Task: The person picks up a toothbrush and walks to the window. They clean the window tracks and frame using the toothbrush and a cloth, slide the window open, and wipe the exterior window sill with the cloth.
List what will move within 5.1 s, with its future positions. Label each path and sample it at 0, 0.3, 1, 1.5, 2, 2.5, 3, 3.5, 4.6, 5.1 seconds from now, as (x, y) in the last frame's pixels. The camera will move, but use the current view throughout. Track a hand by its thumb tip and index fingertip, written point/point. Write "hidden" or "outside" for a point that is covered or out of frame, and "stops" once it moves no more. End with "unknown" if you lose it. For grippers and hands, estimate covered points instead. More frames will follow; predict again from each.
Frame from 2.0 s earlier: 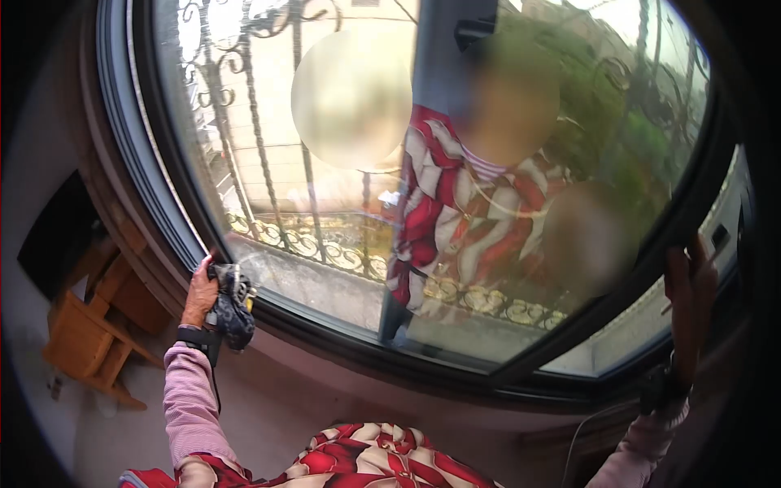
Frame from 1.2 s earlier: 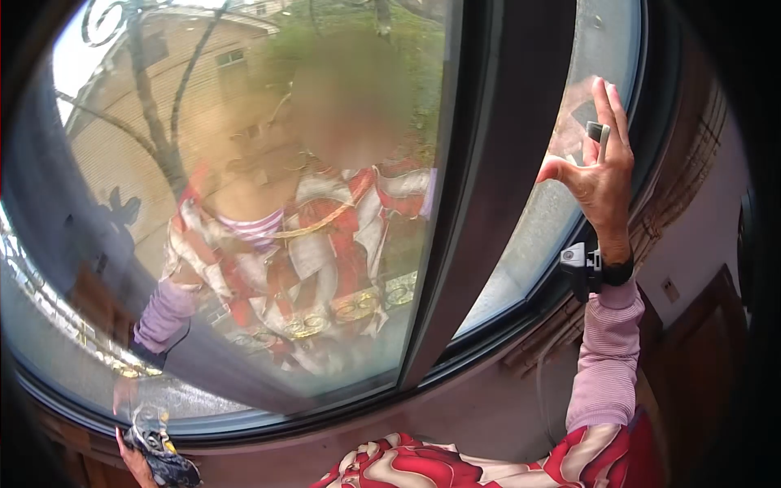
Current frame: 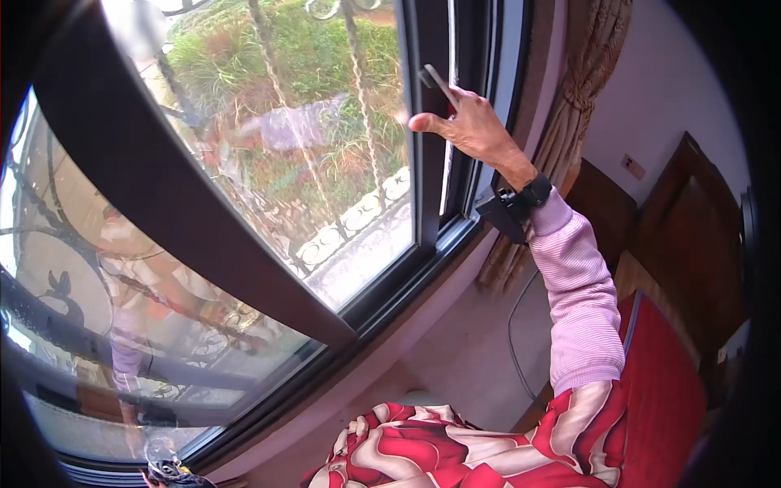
blue and grey patterned cloth: (174, 476) (179, 479) (184, 480) (189, 479) (188, 480) (190, 476) (188, 476) (186, 477) (372, 383) (433, 226)
white toothbrush: (444, 89) (435, 100) (481, 96) (452, 99) (443, 115) (416, 145) (383, 156) hidden (465, 316) (541, 288)
dark-framed sliding window pane: (128, 287) (129, 282) (132, 262) (146, 266) (149, 288) (136, 284) (131, 293) (135, 301) (146, 308) (146, 308)
dark-framed sliding window pane: (275, 146) (250, 145) (223, 180) (216, 205) (197, 233) (177, 242) (149, 269) (146, 288) (213, 234) (213, 234)
left hand: (189, 437)/(167, 423) (268, 406)/(245, 382) (159, 457)/(142, 449) (163, 475)/(144, 465) (162, 475)/(143, 466) (163, 473)/(144, 465) (165, 477)/(145, 464) (164, 478)/(142, 464) (342, 371)/(349, 362) (413, 241)/(406, 216)
right hand: (407, 128)/(435, 104) (407, 134)/(429, 121) (449, 109)/(467, 99) (412, 126)/(420, 120) (436, 129)/(421, 129) (377, 156)/(392, 151) (349, 172)/(345, 169) (325, 191)/(323, 183) (452, 328)/(446, 330) (530, 280)/(530, 278)

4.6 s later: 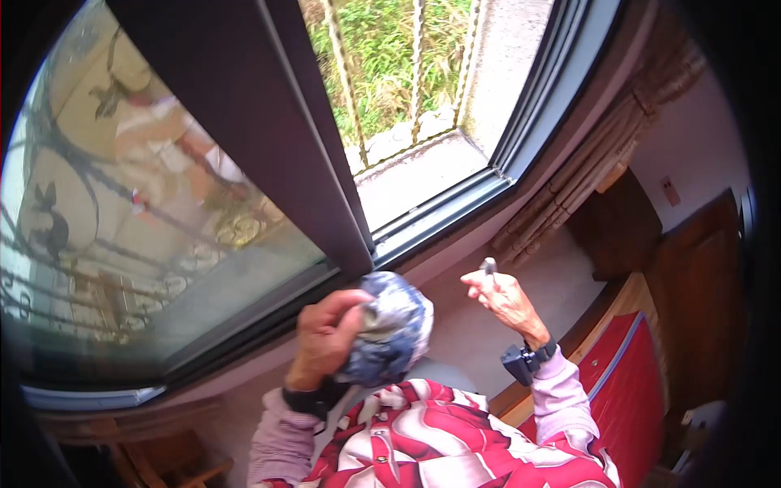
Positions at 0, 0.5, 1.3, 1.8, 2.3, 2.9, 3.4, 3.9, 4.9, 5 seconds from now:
blue and grey patterned cloth: (388, 327) (487, 172) (465, 175) (473, 166) (393, 174) (400, 173) (398, 174) (398, 175) (406, 175) (405, 175)
white toothbrush: (491, 276) (572, 271) (435, 255) (396, 266) stops
left hand: (358, 308)/(368, 299) (463, 182)/(463, 153) (437, 235)/(437, 230) (398, 261)/(400, 245) stops
right hand: (476, 285)/(466, 285) (564, 259)/(563, 257) (496, 202)/(504, 191) (476, 129)/(473, 133) (370, 206)/(356, 204) (367, 202)/(359, 204) (366, 203)/(361, 204) (369, 204)/(364, 202) (364, 197)/(366, 196) (361, 201)/(366, 198)

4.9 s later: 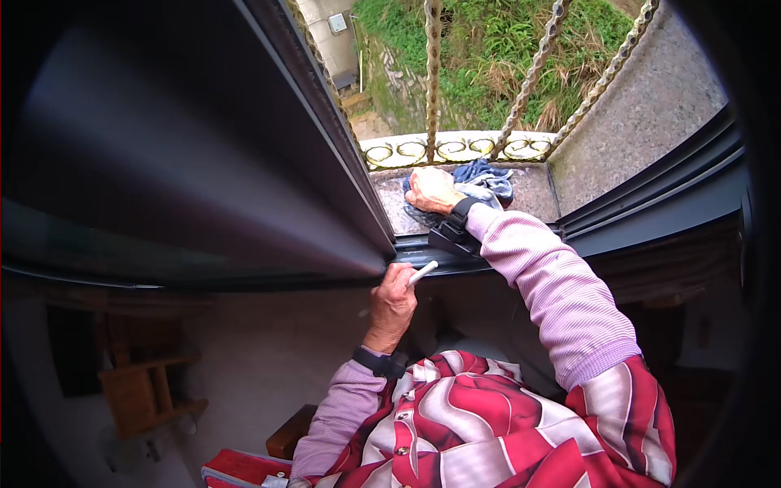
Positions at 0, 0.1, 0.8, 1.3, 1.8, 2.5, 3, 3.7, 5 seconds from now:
blue and grey patterned cloth: (467, 190) (467, 190) (439, 200) (467, 193) (416, 190) (504, 208) (514, 199) (497, 197) (476, 188)
right hand: (413, 194)/(417, 192) (409, 195)/(416, 193) (400, 183)/(409, 178) (476, 206)/(455, 194) (375, 220)/(354, 205) (508, 190)/(516, 181) (525, 182)/(529, 182) (493, 186)/(525, 165) (485, 185)/(482, 173)

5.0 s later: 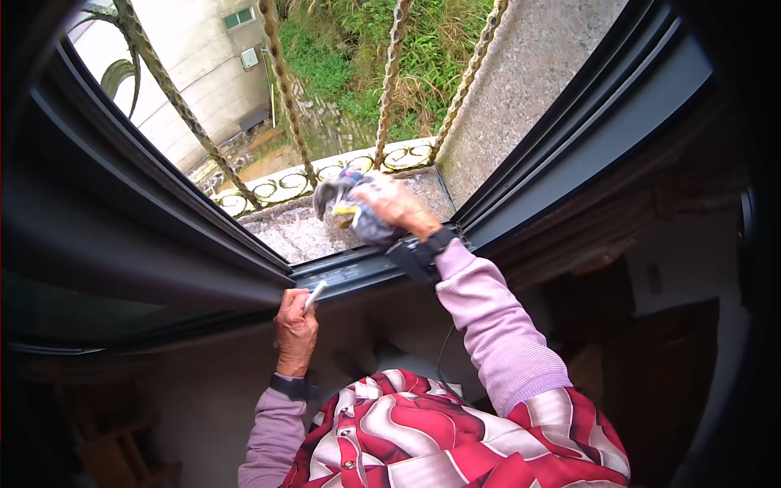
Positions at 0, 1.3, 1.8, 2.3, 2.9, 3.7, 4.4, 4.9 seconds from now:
blue and grey patterned cloth: (356, 205) (403, 199) (266, 225) (327, 222) (289, 233) (250, 237) (308, 214) (377, 204)
right hand: (363, 200)/(360, 189) (403, 206)/(413, 180) (281, 229)/(271, 220) (346, 228)/(347, 224) (312, 236)/(313, 231) (270, 242)/(273, 238) (315, 239)/(308, 216) (381, 204)/(387, 201)

